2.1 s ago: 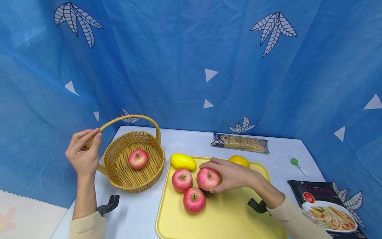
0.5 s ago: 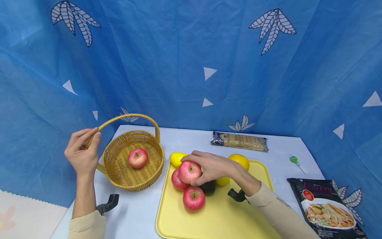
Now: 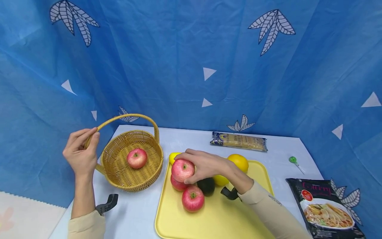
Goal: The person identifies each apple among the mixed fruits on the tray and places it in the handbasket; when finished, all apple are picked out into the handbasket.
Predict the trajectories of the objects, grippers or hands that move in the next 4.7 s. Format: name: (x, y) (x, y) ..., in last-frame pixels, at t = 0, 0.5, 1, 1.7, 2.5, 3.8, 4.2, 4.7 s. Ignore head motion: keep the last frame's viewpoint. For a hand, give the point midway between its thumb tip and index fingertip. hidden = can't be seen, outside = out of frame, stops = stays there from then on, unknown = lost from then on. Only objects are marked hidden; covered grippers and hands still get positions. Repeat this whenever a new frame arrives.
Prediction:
pinkish red apple: (183, 171) (177, 169) (172, 167) (164, 165) (156, 162) (147, 161) (145, 164) (144, 166)
right hand: (178, 174) (172, 172) (167, 170) (159, 169) (152, 165) (141, 164) (139, 166) (137, 168)

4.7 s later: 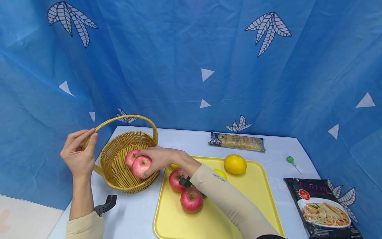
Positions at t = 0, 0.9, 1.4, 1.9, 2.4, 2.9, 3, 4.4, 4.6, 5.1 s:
pinkish red apple: (142, 167) (141, 164) (140, 161) (141, 160) (141, 160) (142, 162) (142, 161) stops
right hand: (136, 169) (135, 166) (136, 162) (135, 161) (136, 162) (137, 163) (137, 161) (137, 157) stops

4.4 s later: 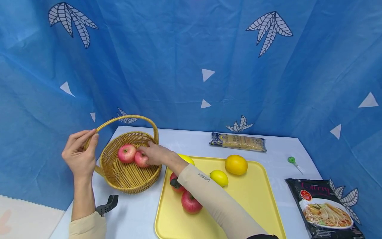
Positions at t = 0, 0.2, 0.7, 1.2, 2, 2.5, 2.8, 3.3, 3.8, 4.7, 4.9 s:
right hand: (138, 157) (138, 157) (138, 158) (139, 157) (138, 163) (147, 163) (153, 165) (162, 174) (171, 179) (174, 183) (174, 183)

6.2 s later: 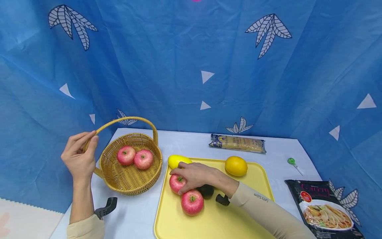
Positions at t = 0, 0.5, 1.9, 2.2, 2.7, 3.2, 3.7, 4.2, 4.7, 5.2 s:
red apple: (178, 183) (178, 184) (176, 184) (175, 184) (175, 182) (173, 182) (171, 183) (169, 182) (167, 181) (165, 178)
right hand: (173, 186) (172, 186) (171, 188) (170, 186) (169, 185) (166, 186) (164, 187) (162, 186) (160, 185) (158, 182)

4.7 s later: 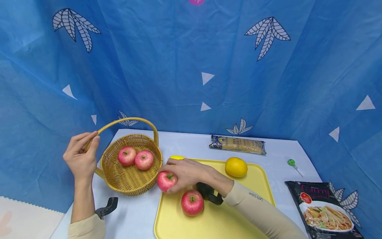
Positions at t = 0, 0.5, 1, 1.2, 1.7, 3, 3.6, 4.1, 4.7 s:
red apple: (167, 181) (165, 178) (160, 178) (158, 177) (153, 173) (145, 172) (143, 171) stops
right hand: (161, 185) (159, 182) (153, 181) (151, 180) (146, 176) (137, 175) stops

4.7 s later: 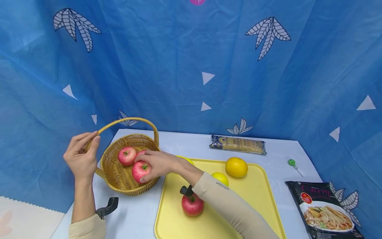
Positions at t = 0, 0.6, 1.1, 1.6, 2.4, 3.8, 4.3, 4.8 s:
red apple: (142, 172) (141, 173) (142, 173) (142, 173) (143, 174) (149, 164) stops
right hand: (135, 174) (134, 176) (135, 176) (135, 176) (136, 176) (143, 164) stops

